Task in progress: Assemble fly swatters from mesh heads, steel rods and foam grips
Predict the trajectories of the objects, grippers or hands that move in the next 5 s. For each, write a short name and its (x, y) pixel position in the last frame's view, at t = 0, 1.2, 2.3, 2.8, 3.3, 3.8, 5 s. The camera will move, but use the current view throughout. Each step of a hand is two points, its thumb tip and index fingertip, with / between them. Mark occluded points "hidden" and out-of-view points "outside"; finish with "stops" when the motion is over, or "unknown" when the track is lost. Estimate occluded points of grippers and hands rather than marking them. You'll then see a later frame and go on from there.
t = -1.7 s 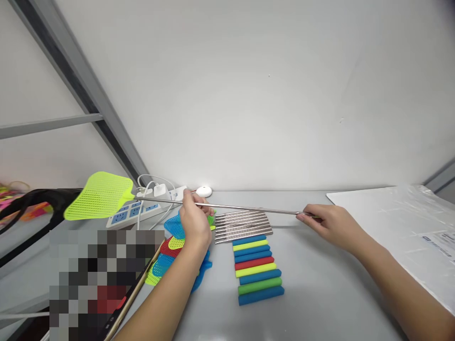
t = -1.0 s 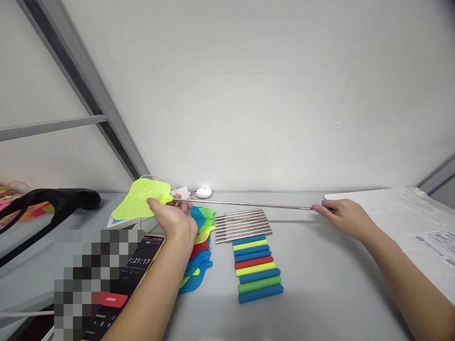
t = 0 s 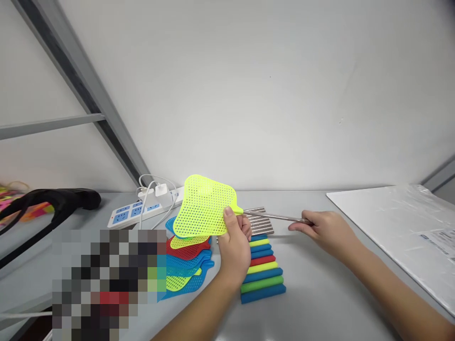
neon yellow fly swatter: (262, 215) (239, 208) (263, 223) (278, 239) (329, 222) (326, 227) (319, 234)
left hand: (228, 206)/(242, 235) (201, 189)/(218, 193) (246, 201)/(264, 212) (265, 211)/(281, 224) (253, 208)/(257, 213) (245, 258)/(255, 254) (247, 311)/(243, 302)
right hand: (289, 224)/(316, 230) (292, 234)/(310, 253) (280, 234)/(296, 263) (296, 255)/(306, 292) (348, 256)/(339, 243) (339, 261)/(341, 243) (237, 208)/(237, 212)

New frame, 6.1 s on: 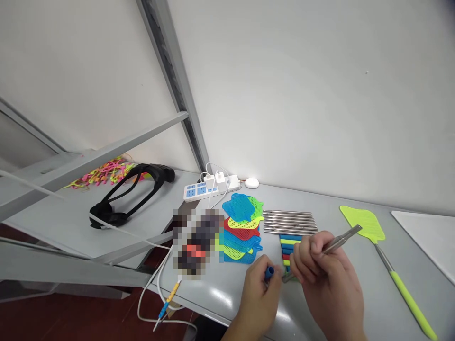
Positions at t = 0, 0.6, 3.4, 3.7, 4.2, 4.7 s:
telescopic steel rod: (327, 249) (299, 250) (282, 250) (281, 252) (273, 252) hidden
left hand: (278, 268)/(277, 283) (280, 269)/(282, 274) (275, 247)/(283, 258) (278, 251)/(283, 259) (277, 253)/(283, 260) unknown
right hand: (309, 249)/(316, 256) (280, 244)/(280, 250) (263, 239)/(266, 260) (263, 239)/(267, 259) (257, 240)/(262, 260) (246, 215)/(241, 203)

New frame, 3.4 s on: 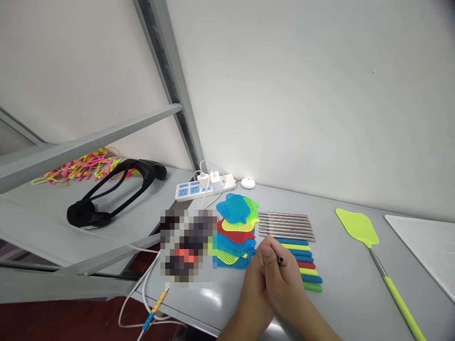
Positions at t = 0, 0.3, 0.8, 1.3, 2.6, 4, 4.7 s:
telescopic steel rod: (280, 260) (279, 261) (270, 258) hidden (265, 252) (302, 273) (325, 298)
blue mesh swatter head: (233, 208) (233, 208) (233, 208) (230, 209) (291, 212) (372, 281) (404, 291)
right hand: (259, 246)/(262, 269) (259, 246)/(263, 268) (253, 248)/(257, 268) (242, 219)/(237, 206) (317, 208)/(304, 211) (377, 294)/(369, 327) (388, 304)/(388, 334)

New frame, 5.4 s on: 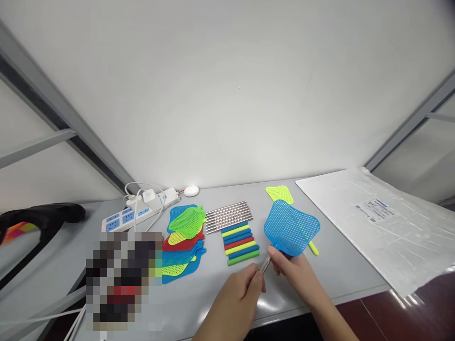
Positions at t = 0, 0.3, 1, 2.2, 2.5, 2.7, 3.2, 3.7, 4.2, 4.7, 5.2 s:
telescopic steel rod: (264, 266) (266, 268) (273, 296) outside outside outside outside outside outside outside (340, 239)
blue mesh swatter head: (291, 228) (305, 239) (445, 331) outside hidden hidden outside (401, 331) outside outside (324, 178)
left hand: (262, 269)/(264, 290) (257, 274)/(256, 289) outside/(252, 318) outside outside outside outside outside outside outside (253, 314)/(254, 309)
right hand: (272, 244)/(279, 262) (282, 245)/(293, 267) (308, 278)/(304, 305) outside outside outside (438, 317)/(418, 317) outside/(315, 326) outside/(385, 312) outside/(318, 333) (341, 271)/(337, 254)

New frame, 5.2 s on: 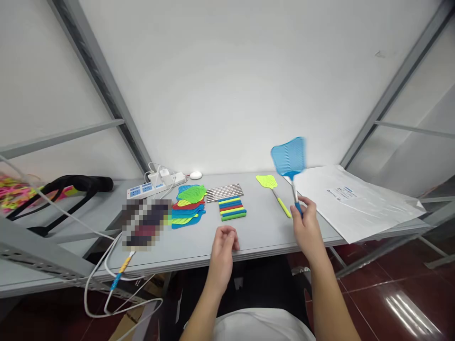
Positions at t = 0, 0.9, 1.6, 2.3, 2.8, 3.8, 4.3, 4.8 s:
blue foam grip: (299, 209) (273, 206) (273, 208) stops
telescopic steel rod: (295, 193) (266, 195) stops
blue mesh swatter head: (289, 157) (257, 181) stops
green foam grip: (233, 216) (233, 216) (233, 216) (233, 216) (233, 216) (233, 230) (204, 234) (217, 229)
telescopic steel rod: (223, 187) (223, 187) (223, 187) (220, 188) (222, 214) (223, 217) (218, 191) (224, 190)
left hand: (232, 231)/(234, 234) (226, 225)/(226, 227) (227, 224)/(227, 216) (226, 230)/(229, 221) (227, 231)/(229, 220) (226, 233)/(227, 232) (208, 229)/(212, 228) (220, 223)/(225, 224)
right hand: (291, 207)/(292, 201) (274, 206)/(280, 200) (258, 201)/(258, 196) (224, 187)/(224, 188) (231, 208)/(227, 210) (231, 215)/(229, 217) (208, 200)/(209, 214) (212, 195)/(213, 207)

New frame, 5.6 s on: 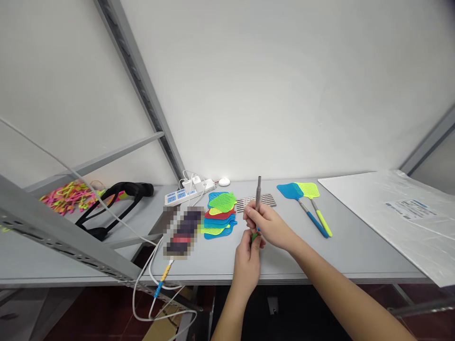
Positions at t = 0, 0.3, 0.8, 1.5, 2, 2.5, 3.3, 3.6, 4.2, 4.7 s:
green foam grip: (254, 237) (251, 235) (252, 239) (252, 249) (252, 248) (237, 240) (243, 252) (243, 240) (302, 290) (317, 311)
telescopic steel rod: (258, 201) (252, 212) (251, 214) (249, 216) (244, 217) (222, 223) (217, 223) (234, 221) (340, 286) (380, 325)
green mesh swatter head: (223, 202) (223, 202) (223, 202) (223, 202) (223, 202) (220, 203) (219, 207) (271, 181) (426, 284) (424, 298)
left hand: (258, 235)/(262, 234) (256, 234)/(260, 234) (257, 235)/(262, 238) (260, 236)/(265, 228) (256, 235)/(260, 231) (236, 230)/(245, 234) (231, 233)/(244, 236) (241, 232)/(252, 239) (324, 290)/(319, 310) (355, 327)/(346, 337)
right hand: (245, 208)/(245, 219) (242, 215)/(239, 207) (244, 199)/(245, 215) (239, 215)/(243, 230) (235, 219)/(240, 233) (228, 203)/(221, 200) (224, 205)/(219, 209) (270, 180)/(267, 177) (420, 241)/(414, 255) (439, 255)/(431, 273)

